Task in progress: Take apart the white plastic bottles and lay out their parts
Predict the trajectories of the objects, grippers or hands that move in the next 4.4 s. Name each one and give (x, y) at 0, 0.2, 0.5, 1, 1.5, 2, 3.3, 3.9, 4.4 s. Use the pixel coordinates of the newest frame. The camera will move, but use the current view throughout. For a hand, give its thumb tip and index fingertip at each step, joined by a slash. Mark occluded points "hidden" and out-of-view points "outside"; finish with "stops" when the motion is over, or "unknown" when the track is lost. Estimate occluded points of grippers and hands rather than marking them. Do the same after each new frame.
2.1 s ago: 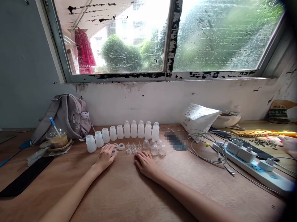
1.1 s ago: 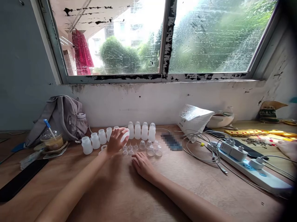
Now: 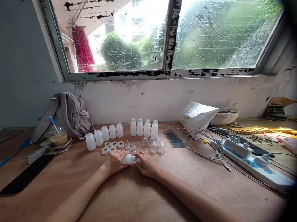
white plastic bottle body: (124, 160) (124, 160) (123, 160) (120, 160) (109, 160) (110, 162) (124, 161) (124, 161) (115, 169)
clear bottle cap: (133, 159) (133, 159) (133, 159) (133, 159) (139, 150) (145, 147) hidden hidden (147, 148)
white screw ring: (130, 159) (130, 159) (129, 159) (128, 159) (117, 149) (119, 153) (131, 158) (131, 158) (128, 161)
clear bottle nipple: hidden hidden hidden hidden (121, 146) (123, 150) (136, 156) (136, 156) (132, 159)
left hand: (130, 164)/(129, 155) (130, 164)/(129, 155) (127, 167)/(128, 157) (127, 166)/(127, 161) (119, 151)/(120, 153) (122, 160)/(121, 156) (130, 167)/(126, 159) (133, 170)/(128, 158) (123, 155)/(126, 169)
right hand: (134, 163)/(132, 156) (134, 162)/(132, 155) (133, 162)/(130, 154) (134, 162)/(130, 154) (142, 152)/(138, 146) (146, 147)/(145, 142) (137, 154)/(137, 156) (137, 154)/(136, 155) (136, 157)/(133, 158)

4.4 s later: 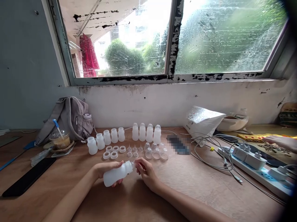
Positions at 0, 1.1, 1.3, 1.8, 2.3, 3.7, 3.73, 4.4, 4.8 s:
white plastic bottle body: (115, 176) (125, 160) (125, 160) (123, 144) (129, 132) (128, 134) stops
white screw ring: (129, 167) (139, 161) (139, 161) (139, 163) (139, 164) (135, 163) (134, 164) (130, 171) (123, 161)
clear bottle nipple: (133, 165) (142, 159) (142, 159) (141, 161) (141, 162) (138, 163) (137, 163) (133, 170) (141, 158)
left hand: (123, 161)/(127, 176) (126, 160)/(125, 150) (127, 162)/(122, 148) (126, 148)/(124, 141) (131, 131)/(130, 126) (135, 168)/(134, 157) (134, 168)/(134, 158) (132, 175)/(134, 167) (125, 164)/(128, 157)
right hand: (137, 163)/(135, 164) (144, 154)/(143, 159) (144, 154)/(143, 159) (143, 156)/(142, 160) (142, 157)/(142, 162) (140, 159)/(139, 159) (139, 159)/(138, 159) (137, 170)/(133, 170) (142, 160)/(139, 155)

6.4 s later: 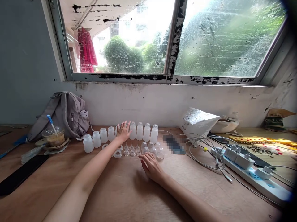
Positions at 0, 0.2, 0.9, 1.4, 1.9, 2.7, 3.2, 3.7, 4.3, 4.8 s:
white plastic bottle body: (133, 133) (133, 133) (134, 156) (130, 166) (129, 165) (115, 174) (118, 179) (130, 167) (131, 171) (124, 181)
clear bottle cap: (133, 125) (133, 124) (140, 154) (140, 164) (138, 164) (146, 154) (165, 163) stops
white screw ring: (133, 127) (133, 127) (135, 145) (136, 164) (135, 164) (127, 164) (130, 169) (135, 161) (137, 168) (135, 167)
clear bottle nipple: hidden hidden hidden hidden hidden (131, 162) (135, 167) (137, 158) (142, 166) (139, 164)
left hand: (131, 130)/(131, 123) (135, 129)/(134, 122) (137, 159)/(142, 149) (135, 172)/(134, 160) (135, 172)/(136, 162) (124, 163)/(130, 173) (129, 171)/(129, 178) (139, 174)/(135, 163) (132, 177)/(133, 170) (133, 187)/(137, 179)
right hand: (144, 162)/(138, 158) (145, 160)/(140, 156) (145, 162)/(142, 155) (138, 168)/(137, 161) (140, 168)/(135, 161) (146, 159)/(144, 153) (164, 163)/(162, 151) (138, 167)/(137, 161) (136, 168)/(138, 167) (140, 172)/(138, 156)

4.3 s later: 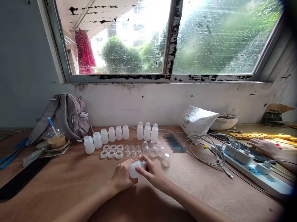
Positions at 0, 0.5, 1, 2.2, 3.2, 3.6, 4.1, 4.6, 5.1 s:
white plastic bottle body: (132, 171) (126, 180) (125, 180) (124, 180) (130, 162) (129, 162) (131, 139) (135, 131) (134, 132)
white screw ring: (139, 167) (137, 166) (137, 168) (136, 167) (145, 165) stops
left hand: (134, 176)/(134, 169) (135, 186)/(139, 178) (133, 187)/(134, 179) (133, 168)/(135, 172) (133, 166)/(130, 153) (130, 165)/(130, 156) (131, 140)/(130, 134) (134, 130)/(134, 126) (134, 132)/(134, 128)
right hand: (137, 168)/(139, 166) (141, 171)/(139, 156) (143, 162)/(144, 164) (143, 161)/(145, 164) (151, 160)/(146, 161) (151, 161)/(145, 162) (150, 165)/(144, 161) (150, 167)/(143, 160) (145, 165)/(144, 159)

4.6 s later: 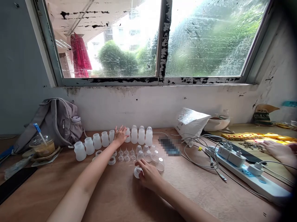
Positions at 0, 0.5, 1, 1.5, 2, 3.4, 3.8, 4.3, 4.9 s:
white plastic bottle body: (127, 135) (127, 136) (128, 136) (119, 137) stops
white plastic bottle body: (134, 136) (134, 136) (134, 136) (134, 136) (134, 136) (133, 137) (134, 137) (127, 139) (127, 146)
clear bottle cap: (134, 128) (134, 128) (134, 128) (134, 128) (134, 128) (133, 129) (134, 129) (135, 132) (132, 140)
white screw ring: (138, 173) (138, 172) (137, 171) (123, 183) (118, 191) (89, 171) stops
clear bottle nipple: (140, 170) (140, 170) (139, 168) (126, 180) (123, 189) (118, 165) stops
white screw ring with nipple: (134, 130) (134, 130) (134, 130) (134, 130) (134, 130) (133, 131) (134, 131) (133, 134) (130, 144)
left hand: (128, 134)/(128, 130) (128, 136)/(128, 132) (129, 137)/(130, 133) (126, 187)/(128, 175) (120, 194)/(121, 182) (96, 168)/(96, 161) (112, 152)/(114, 148) (129, 142)/(125, 131) (133, 150)/(127, 147)
right hand: (142, 173)/(136, 166) (137, 172)/(136, 165) (139, 169)/(138, 169) (131, 181)/(128, 180) (132, 190)/(125, 185) (133, 134)/(133, 127) (134, 133)/(135, 127) (134, 131)/(136, 125) (130, 133)/(131, 142)

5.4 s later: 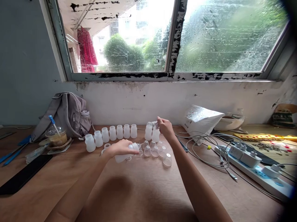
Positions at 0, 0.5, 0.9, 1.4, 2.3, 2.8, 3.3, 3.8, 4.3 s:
white plastic bottle body: (123, 155) (121, 149) (124, 146) (129, 139) (122, 150) (128, 143) (122, 147) stops
clear bottle cap: (155, 125) (156, 155) (157, 160) stops
white screw ring with nipple: (135, 148) (129, 146) (132, 143) (134, 136) (131, 137) (135, 139) (134, 139) (135, 142) (133, 139)
left hand: (139, 152)/(132, 152) (133, 151)/(125, 148) (131, 153)/(128, 146) (137, 144)/(137, 141) (133, 146)/(137, 146) (137, 149)/(134, 143) (132, 140)/(135, 139) (133, 146)/(133, 139) (133, 145)/(133, 137)
right hand: (157, 117)/(156, 126) (155, 158)/(154, 153) (145, 151)/(146, 148) (131, 131)/(139, 136) (134, 139)/(131, 135) (137, 133)/(146, 139) (137, 133)/(143, 136) (135, 137)/(145, 144) (137, 136)/(137, 135)

